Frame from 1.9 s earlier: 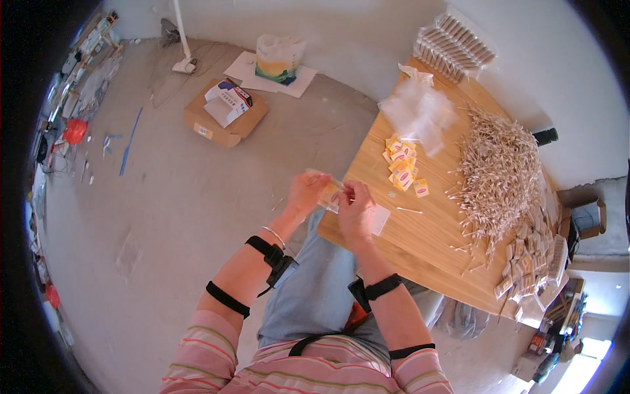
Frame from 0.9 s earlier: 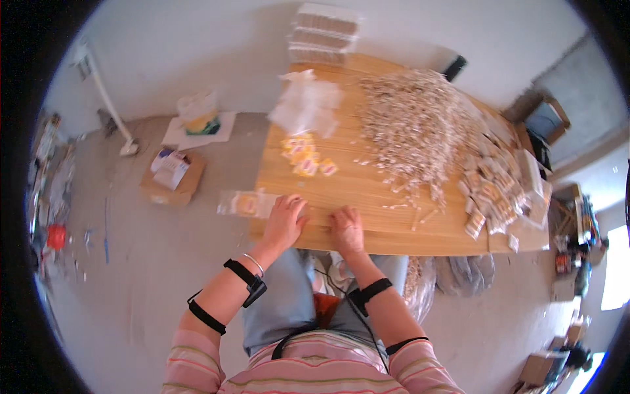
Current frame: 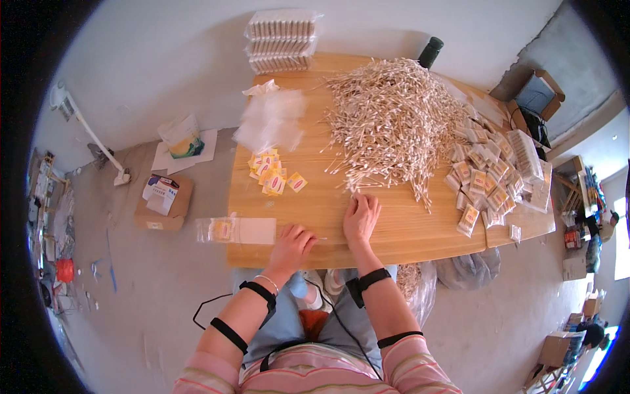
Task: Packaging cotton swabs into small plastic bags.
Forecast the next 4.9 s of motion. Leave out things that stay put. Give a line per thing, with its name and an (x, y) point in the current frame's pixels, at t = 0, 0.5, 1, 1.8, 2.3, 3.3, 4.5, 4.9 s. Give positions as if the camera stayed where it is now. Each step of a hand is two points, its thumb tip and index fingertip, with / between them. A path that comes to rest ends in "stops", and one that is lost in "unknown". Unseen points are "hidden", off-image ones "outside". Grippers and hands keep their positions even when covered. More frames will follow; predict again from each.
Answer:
small bunch of cotton swabs: (356, 192) (317, 217) (321, 218) (326, 225) (331, 217) (325, 233) (324, 231) (315, 229)
left hand: (314, 241)/(312, 239) (314, 235)/(303, 213) (309, 232)/(308, 216) (319, 239)/(312, 216) (327, 228)/(318, 199) (324, 244)/(324, 226) (313, 226)/(311, 219) (299, 222)/(299, 201)
right hand: (352, 201)/(355, 196) (331, 230)/(330, 223) (365, 209)/(368, 199) (344, 218)/(346, 205) (346, 219)/(352, 203) (349, 207)/(348, 202) (341, 209)/(339, 202) (328, 216)/(321, 200)

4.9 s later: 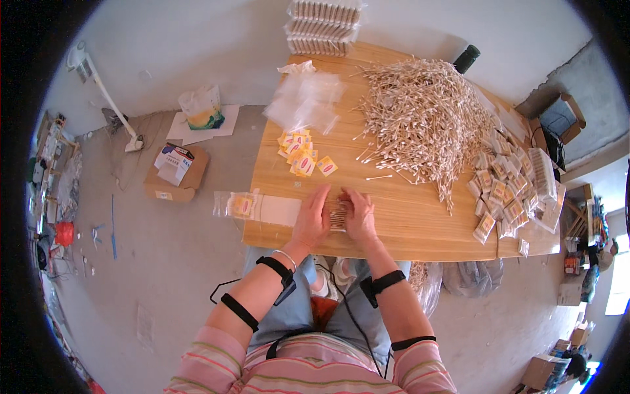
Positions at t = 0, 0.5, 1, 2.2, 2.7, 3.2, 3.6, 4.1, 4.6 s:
small bunch of cotton swabs: (338, 216) (341, 217) (343, 219) (325, 211) (339, 212) (327, 210) (327, 210) (332, 215) (332, 215)
single wooden cotton swab: hidden hidden hidden hidden hidden hidden hidden (337, 195) (343, 183)
left hand: (323, 207)/(326, 186) (332, 212)/(339, 195) (335, 216)/(336, 197) (305, 197)/(302, 181) (316, 192)/(314, 176) (310, 196)/(310, 179) (308, 208)/(303, 187) stops
right hand: (352, 205)/(347, 188) (355, 204)/(358, 187) (366, 209)/(367, 199) (326, 221)/(338, 194) (358, 200)/(369, 183) (322, 222)/(339, 192) (339, 222)/(347, 195) (343, 197)/(343, 194) (355, 204)/(352, 196)

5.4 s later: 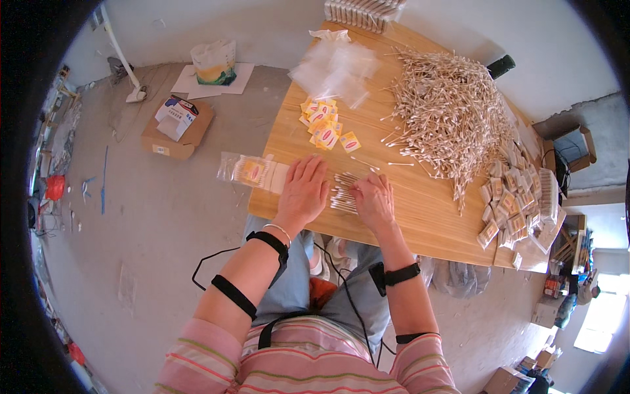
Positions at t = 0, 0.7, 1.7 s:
right hand: (353, 192)/(354, 191) (379, 169)/(380, 165) (380, 173)/(373, 171)

